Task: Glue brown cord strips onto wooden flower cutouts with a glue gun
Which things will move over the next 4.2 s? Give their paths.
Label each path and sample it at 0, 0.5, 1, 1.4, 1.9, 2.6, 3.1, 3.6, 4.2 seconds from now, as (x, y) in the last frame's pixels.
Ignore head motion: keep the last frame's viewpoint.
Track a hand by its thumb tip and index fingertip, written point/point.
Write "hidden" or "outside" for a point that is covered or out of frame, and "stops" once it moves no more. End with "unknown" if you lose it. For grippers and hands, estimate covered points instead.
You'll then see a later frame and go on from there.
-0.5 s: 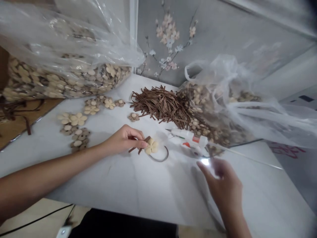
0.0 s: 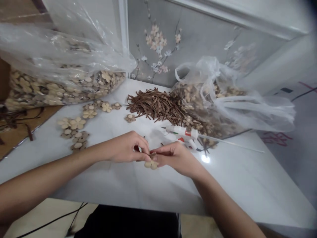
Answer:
beige flower cutout on a curved band: (152, 163) (154, 148) (152, 147) (153, 147) (152, 148) (152, 149) (155, 146) stops
small bunch of brown cord strips: (146, 155) (143, 162) (141, 162) (140, 161) (140, 160) (143, 161) (148, 153) (147, 152) (146, 153)
left hand: (151, 159)/(150, 163) (149, 159)/(143, 167) (149, 156)/(141, 167) (149, 153)/(140, 164) (148, 154)/(140, 164) (150, 155)/(142, 168) (149, 157)/(145, 147) (143, 156)/(145, 155) (146, 161)/(147, 161)
right hand: (152, 156)/(147, 155) (158, 144)/(156, 143) (154, 146)/(154, 140) (154, 147)/(152, 141) (151, 150)/(151, 141) (151, 151)/(152, 141) (155, 147)/(156, 138) stops

